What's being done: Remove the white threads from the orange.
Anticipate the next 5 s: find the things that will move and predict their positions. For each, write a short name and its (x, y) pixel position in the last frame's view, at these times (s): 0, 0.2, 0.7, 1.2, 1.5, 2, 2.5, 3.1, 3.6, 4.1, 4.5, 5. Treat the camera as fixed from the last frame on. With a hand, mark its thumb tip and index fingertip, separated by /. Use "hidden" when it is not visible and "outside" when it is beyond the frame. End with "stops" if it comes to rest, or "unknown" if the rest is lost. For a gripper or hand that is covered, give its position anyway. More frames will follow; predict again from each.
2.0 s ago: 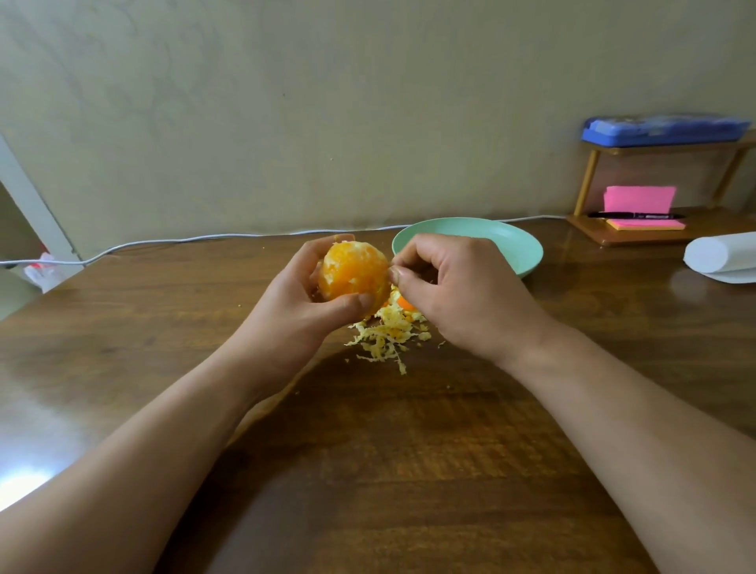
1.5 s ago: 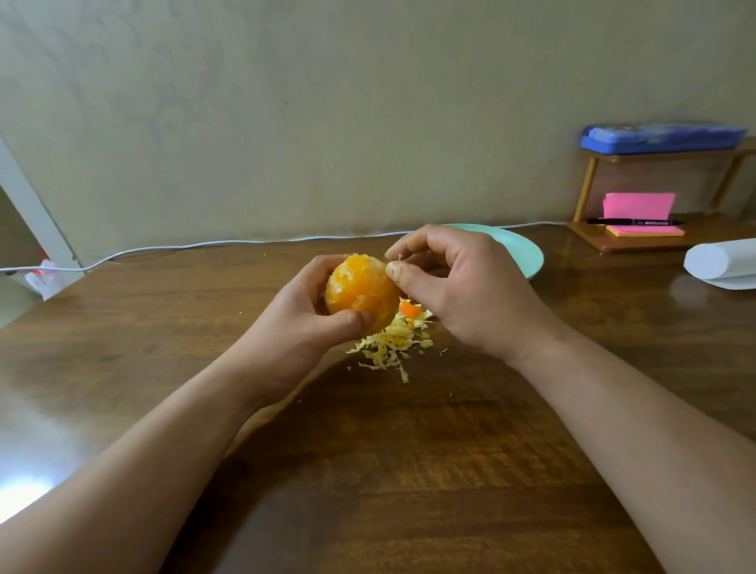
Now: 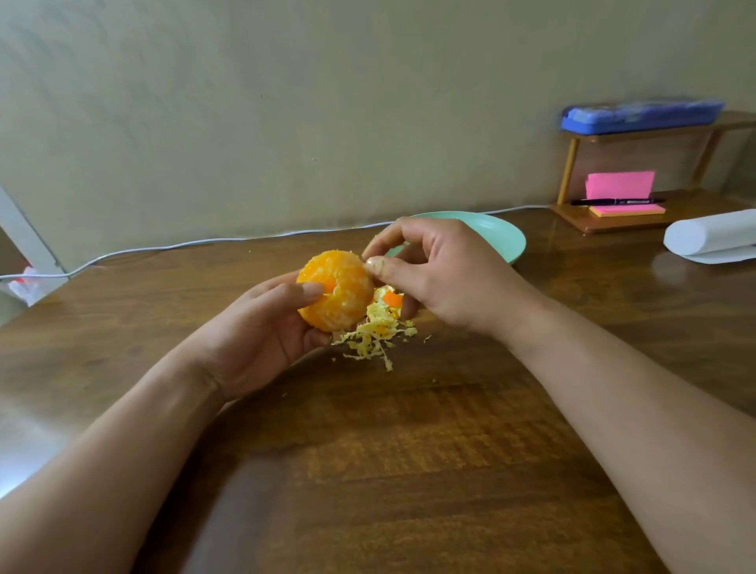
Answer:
peeled orange: (335, 290) (338, 295) (334, 280) (338, 283) (341, 285) (334, 278) (339, 278) (334, 286) (325, 273) (322, 271) (333, 274) (307, 272)
left hand: (321, 290)/(351, 282) (335, 295)/(357, 285) (322, 278)/(350, 275) (331, 287)/(347, 270) (332, 290)/(347, 268) (326, 284)/(341, 266) (330, 284)/(345, 267) (330, 291)/(336, 274) (311, 270)/(342, 268) (307, 254)/(353, 274) (321, 260)/(357, 278) (290, 256)/(334, 279)
right hand: (375, 264)/(373, 265) (377, 272)/(375, 277) (377, 259)/(383, 270) (371, 275)/(381, 289) (383, 285)/(387, 297) (375, 274)/(377, 284) (381, 276)/(383, 284) (382, 283)/(378, 286) (357, 262)/(367, 270) (343, 282)/(360, 268) (355, 279)/(362, 286) (381, 274)/(366, 271)

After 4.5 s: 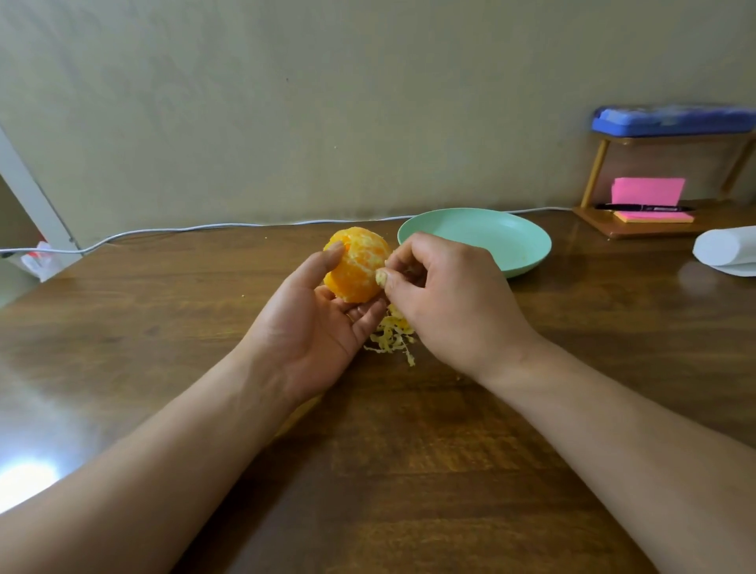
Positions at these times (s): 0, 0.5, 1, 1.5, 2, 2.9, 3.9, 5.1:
peeled orange: (358, 264) (331, 260) (335, 267) (365, 273) (374, 279) (368, 271) (371, 280) (358, 271)
left hand: (348, 249)/(381, 270) (316, 243)/(357, 269) (339, 254)/(345, 262) (389, 302)/(356, 240) (376, 312)/(368, 251) (389, 299)/(349, 234) (397, 321)/(385, 238) (386, 302)/(363, 240)
right hand: (383, 270)/(389, 277) (408, 267)/(392, 263) (388, 297)/(388, 294) (393, 260)/(393, 237) (379, 276)/(382, 260) (401, 247)/(393, 247) (412, 264)/(413, 273) (414, 277)/(403, 264)

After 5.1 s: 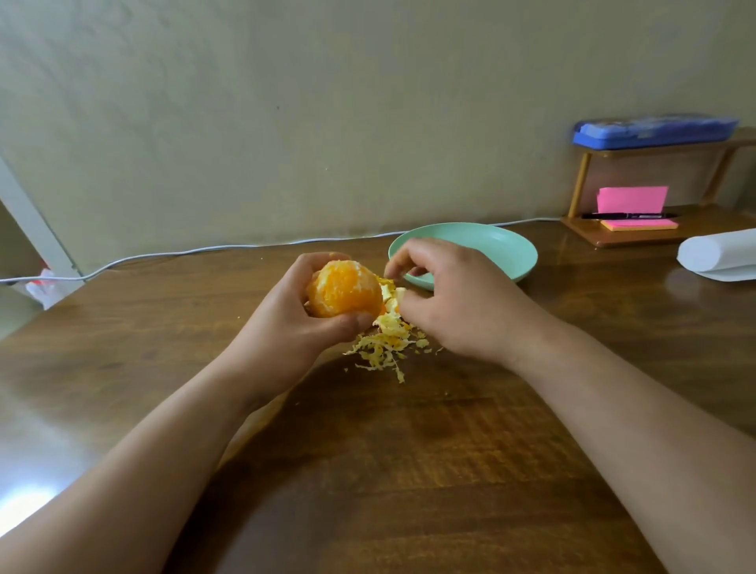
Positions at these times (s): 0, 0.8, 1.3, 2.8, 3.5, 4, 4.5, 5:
peeled orange: (346, 292) (349, 298) (351, 294) (348, 295) (320, 285) (323, 287) (334, 282) (329, 283)
left hand: (373, 322)/(350, 262) (379, 329)/(353, 261) (384, 327)/(357, 263) (370, 324)/(356, 271) (310, 265)/(342, 280) (317, 255)/(357, 293) (335, 256)/(358, 278) (319, 249)/(356, 281)
right hand: (400, 295)/(389, 284) (381, 296)/(392, 305) (399, 285)/(408, 295) (410, 279)/(414, 295) (375, 326)/(378, 321) (370, 301)/(381, 310) (363, 298)/(365, 316) (369, 299)/(363, 304)

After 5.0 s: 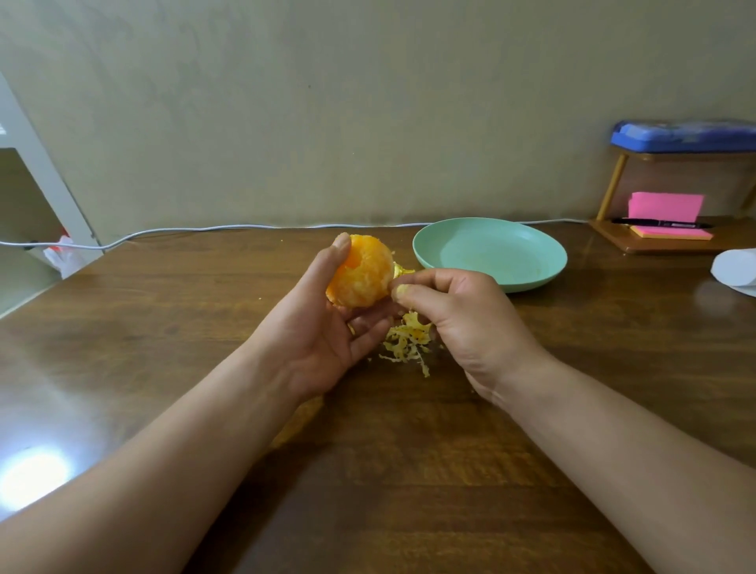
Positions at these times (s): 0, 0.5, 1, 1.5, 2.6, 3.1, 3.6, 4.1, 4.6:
peeled orange: (359, 271) (368, 270) (374, 281) (375, 287) (383, 285) (365, 280) (353, 277) stops
left hand: (354, 235)/(385, 271) (376, 247)/(377, 257) (405, 301)/(370, 254) (411, 314)/(377, 256) (409, 319)/(383, 255) (394, 306)/(363, 246) (381, 297)/(348, 243) stops
right hand: (399, 290)/(392, 294) (396, 291)/(394, 300) (425, 267)/(419, 248) (411, 291)/(413, 288) (418, 295)/(425, 301) (438, 280)/(427, 296) (450, 243)/(412, 287) (426, 297)/(417, 294) (414, 313)/(400, 289)

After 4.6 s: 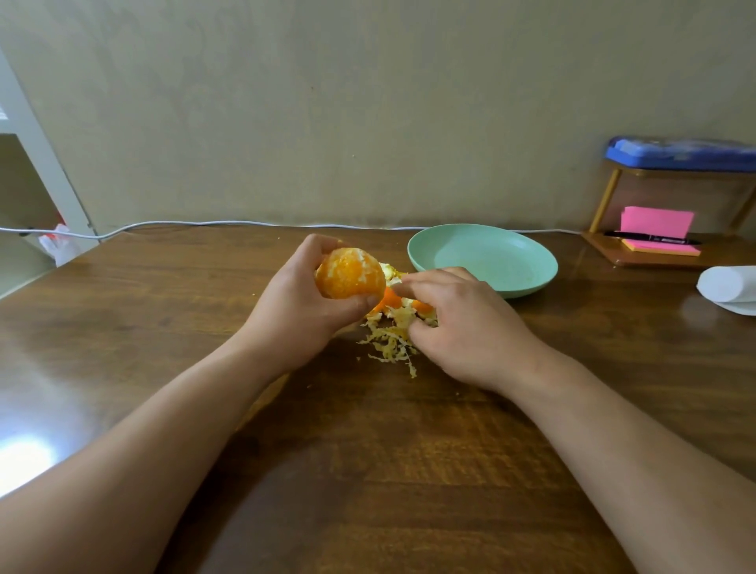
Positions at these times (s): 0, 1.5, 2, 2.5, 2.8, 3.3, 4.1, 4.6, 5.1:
peeled orange: (350, 278) (345, 268) (350, 273) (357, 282) (355, 289) (345, 281) (357, 301) (339, 281) (322, 266)
left hand: (378, 300)/(348, 244) (329, 230)/(383, 274) (336, 230)/(387, 278) (342, 237)/(395, 294) (348, 245)/(397, 310) (327, 233)/(379, 289) (351, 257)/(388, 308) (320, 240)/(376, 287) (305, 227)/(349, 267)
right hand: (404, 315)/(392, 291) (401, 279)/(399, 262) (404, 262)/(396, 256) (408, 265)/(404, 273) (410, 269)/(412, 277) (396, 278)/(391, 272) (409, 288)/(414, 294) (403, 289)/(410, 295) (409, 287)/(403, 292)

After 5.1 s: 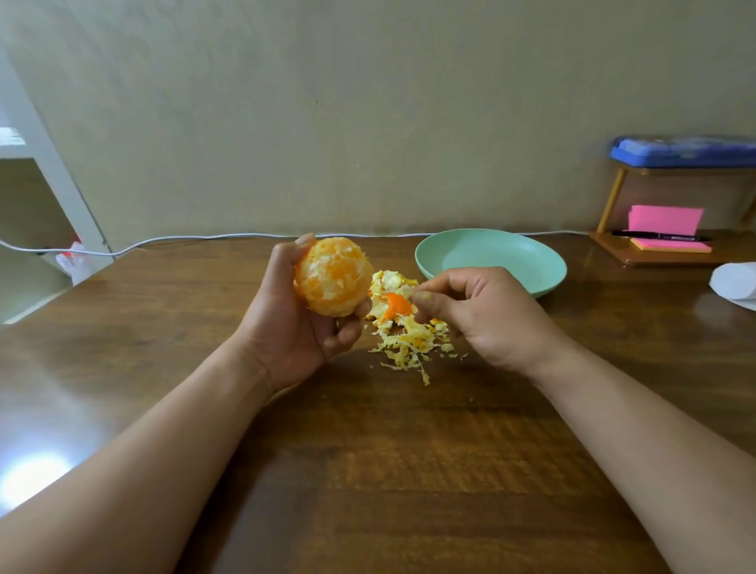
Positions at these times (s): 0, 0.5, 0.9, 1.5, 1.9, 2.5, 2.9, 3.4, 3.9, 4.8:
peeled orange: (333, 277) (336, 281) (337, 282) (354, 290) (361, 295) (358, 286) (363, 293) (370, 297) (365, 297) (350, 279)
left hand: (316, 240)/(359, 277) (322, 244)/(365, 279) (322, 244)/(365, 282) (344, 254)/(384, 300) (353, 257)/(395, 305) (345, 249)/(388, 290) (353, 257)/(390, 301) (363, 264)/(397, 307) (360, 262)/(395, 302) (339, 248)/(379, 282)
right hand: (419, 295)/(413, 300) (421, 317)/(430, 320) (431, 313)/(416, 322) (396, 289)/(401, 282) (394, 301)/(400, 292) (396, 294)/(398, 274) (402, 296)/(401, 287) (409, 296)/(415, 298) (407, 298)/(407, 298) (409, 309)/(414, 313)

